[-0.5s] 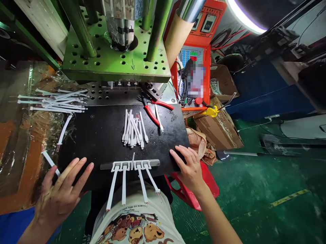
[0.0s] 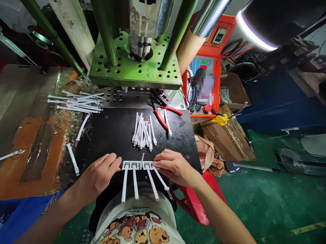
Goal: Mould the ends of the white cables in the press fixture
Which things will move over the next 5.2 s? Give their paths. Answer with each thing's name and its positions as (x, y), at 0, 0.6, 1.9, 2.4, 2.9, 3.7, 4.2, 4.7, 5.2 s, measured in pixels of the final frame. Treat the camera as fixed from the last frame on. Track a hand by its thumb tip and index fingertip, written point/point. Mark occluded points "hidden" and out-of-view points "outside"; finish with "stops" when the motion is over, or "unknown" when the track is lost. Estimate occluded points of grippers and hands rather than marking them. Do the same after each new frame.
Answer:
slotted metal fixture bar: (138, 165) (139, 167) (139, 167) (143, 167) (126, 175) (126, 175) (126, 175) (138, 167) (137, 166)
white plastic runner: (139, 164) (133, 132) (237, 157) hidden hidden hidden hidden hidden hidden
short white cable: (73, 159) (73, 159) (73, 159) (73, 159) (73, 159) (68, 154) (81, 155) (132, 175) (137, 180)
short white cable: (83, 127) (83, 127) (83, 127) (83, 127) (83, 127) (69, 124) (167, 165) (157, 180) (149, 178)
right hand: (156, 168)/(153, 168) (141, 113)/(133, 115) (244, 162)/(241, 157) (161, 180)/(153, 174) (152, 126)/(160, 135) (88, 119)/(88, 120) (149, 165)/(151, 166) (145, 170)/(146, 170) (130, 135)/(127, 138)

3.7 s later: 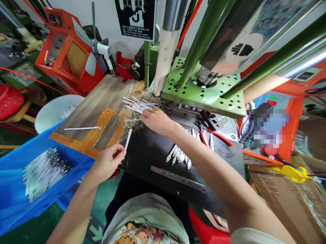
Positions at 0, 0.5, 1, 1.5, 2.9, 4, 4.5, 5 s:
slotted metal fixture bar: hidden hidden hidden (195, 92) (195, 92) hidden (200, 114) (243, 218)
white plastic runner: hidden hidden hidden (195, 92) (195, 92) hidden (201, 113) (253, 223)
short white cable: hidden hidden (182, 101) (182, 101) (182, 101) hidden (184, 118) (241, 238)
short white cable: hidden hidden (188, 102) (188, 102) (188, 102) hidden (192, 119) (256, 243)
short white cable: hidden hidden (196, 104) (196, 104) (196, 104) hidden (205, 125) outside
short white cable: hidden hidden (202, 105) (202, 105) (202, 105) hidden (222, 126) outside
short white cable: (127, 141) (141, 146) (171, 182) (175, 189) (167, 189) (163, 186) stops
short white cable: (134, 120) (212, 190) (197, 201) (189, 194) (182, 195) (176, 194) (176, 194) (179, 192)
short white cable: hidden hidden hidden hidden (149, 182) (158, 181) stops
short white cable: hidden hidden hidden hidden (188, 204) (183, 200) (183, 200) (187, 197)
left hand: (127, 152)/(126, 155) (151, 160)/(152, 158) (171, 177)/(177, 179) (160, 143)/(162, 142) (162, 177)/(169, 176) unknown
right hand: (146, 120)/(144, 121) (189, 182)/(191, 183) (184, 184)/(184, 185) (177, 145)/(172, 147) (197, 191)/(191, 185) unknown

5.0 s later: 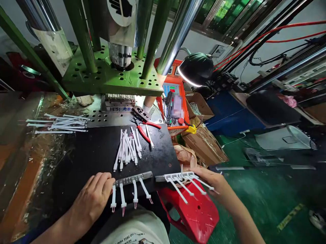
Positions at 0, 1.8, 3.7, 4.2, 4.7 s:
slotted metal fixture bar: (176, 177) (127, 187) stops
white plastic runner: (181, 176) (129, 186) stops
short white cable: (179, 192) (111, 223) (111, 223) (111, 223) (112, 217)
short white cable: (185, 188) (123, 211) (123, 211) (123, 211) (124, 207)
short white cable: (198, 186) (139, 205) stops
short white cable: (205, 184) (145, 183) (145, 183) (145, 183) (144, 189)
short white cable: (122, 196) (116, 105) hidden hidden hidden
short white cable: (135, 191) (124, 105) hidden hidden hidden
short white cable: (114, 197) (109, 105) hidden hidden hidden
short white cable: (145, 189) (130, 106) hidden hidden hidden
right hand: (194, 180)/(185, 172) (131, 94)/(129, 95) (170, 178)/(160, 167) (158, 189)/(156, 173) (140, 170)/(133, 175)

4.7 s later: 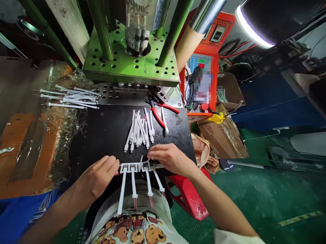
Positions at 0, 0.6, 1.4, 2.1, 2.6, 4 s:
white plastic runner: (139, 165) (223, 153) hidden hidden hidden hidden
bunch of moulded white cables: (140, 129) (140, 129) (140, 129) (138, 127) (134, 128) (125, 126)
short white cable: (122, 192) (129, 187) (122, 148) hidden hidden hidden
short white cable: (134, 185) (138, 179) (124, 148) hidden hidden hidden
short white cable: (149, 184) (151, 176) (148, 144) hidden hidden hidden
short white cable: (158, 180) (153, 173) (153, 143) hidden hidden hidden
left hand: (114, 168)/(120, 167) (117, 168)/(120, 163) (127, 147)/(122, 156) (140, 138)/(127, 127) (128, 131)/(126, 123) (120, 130)/(121, 122)
right hand: (152, 155)/(145, 159) (227, 145)/(226, 141) (147, 138)/(151, 148) (145, 139)/(146, 137) (142, 133)/(142, 137) (134, 132)/(134, 133)

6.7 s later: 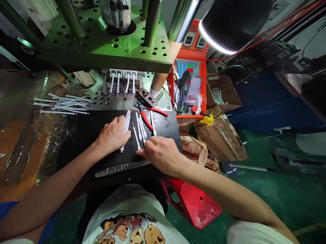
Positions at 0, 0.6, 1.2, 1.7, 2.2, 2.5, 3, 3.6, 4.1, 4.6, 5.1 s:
slotted metal fixture bar: (123, 73) (123, 73) (123, 73) (123, 73) (123, 73) (123, 73) (122, 85) (121, 101) (123, 158) (125, 158) (123, 160)
white plastic runner: (123, 73) (123, 73) (123, 73) (123, 73) (123, 73) (123, 73) (122, 83) (120, 100) (121, 158) (141, 108) hidden
short white cable: (118, 84) (118, 84) (118, 84) (118, 84) (118, 84) (118, 84) (122, 87) (113, 113) (122, 158) (118, 163) (113, 170)
short white cable: (127, 85) (127, 85) (127, 85) (127, 85) (127, 85) (127, 85) (130, 87) (127, 113) (130, 128) (133, 147) (137, 169)
short white cable: (112, 84) (112, 84) (112, 84) (112, 84) (112, 84) (112, 84) (114, 87) (102, 113) (109, 160) (105, 163) (101, 168)
short white cable: (134, 85) (134, 85) (134, 85) (134, 85) (134, 85) (134, 85) (136, 88) (138, 114) (142, 160) hidden hidden
left hand: (128, 130)/(125, 120) (128, 131)/(120, 119) (124, 138)/(118, 125) (128, 135)/(124, 126) (120, 129)/(125, 122) (119, 132)/(126, 123) (109, 72)/(112, 71) (99, 104)/(106, 99) (102, 155)/(105, 156) (103, 159)/(105, 156) (107, 167)/(116, 149)
right hand: (140, 149)/(150, 148) (144, 142)/(146, 142) (145, 141)/(145, 142) (148, 142)/(144, 142) (141, 125)/(139, 127) (135, 124)/(138, 125) unknown

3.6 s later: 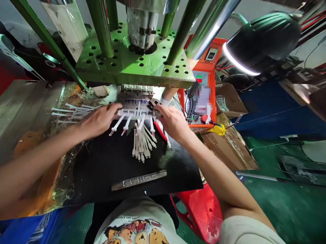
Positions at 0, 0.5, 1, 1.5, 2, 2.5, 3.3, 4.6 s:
slotted metal fixture bar: (137, 113) (139, 170) (141, 170) (140, 173) stops
white plastic runner: (138, 112) (139, 170) (160, 119) hidden hidden hidden hidden hidden
short white cable: (127, 123) (137, 171) (134, 177) (131, 185) hidden hidden hidden hidden
short white cable: (142, 123) (145, 139) (150, 159) (156, 184) hidden hidden hidden hidden
short white cable: (118, 124) (124, 173) (122, 177) (120, 183) hidden hidden hidden hidden
short white cable: (152, 125) (158, 173) hidden hidden hidden hidden hidden hidden
short white cable: hidden hidden hidden hidden hidden hidden (83, 164) (135, 183)
short white cable: hidden hidden hidden hidden hidden hidden (156, 152) (147, 185)
left hand: (115, 115)/(120, 109) (118, 168)/(120, 168) (119, 172)/(120, 168) (125, 181)/(134, 162) (146, 153)/(140, 159) (105, 126)/(107, 127) (100, 148)/(104, 140) (131, 174)/(131, 169)
right hand: (158, 117)/(153, 110) (154, 170)/(149, 169) (162, 121)/(157, 121) (218, 170)/(216, 162) (155, 151)/(155, 157) (117, 116)/(118, 119) (146, 160)/(148, 163) (129, 152)/(124, 154)

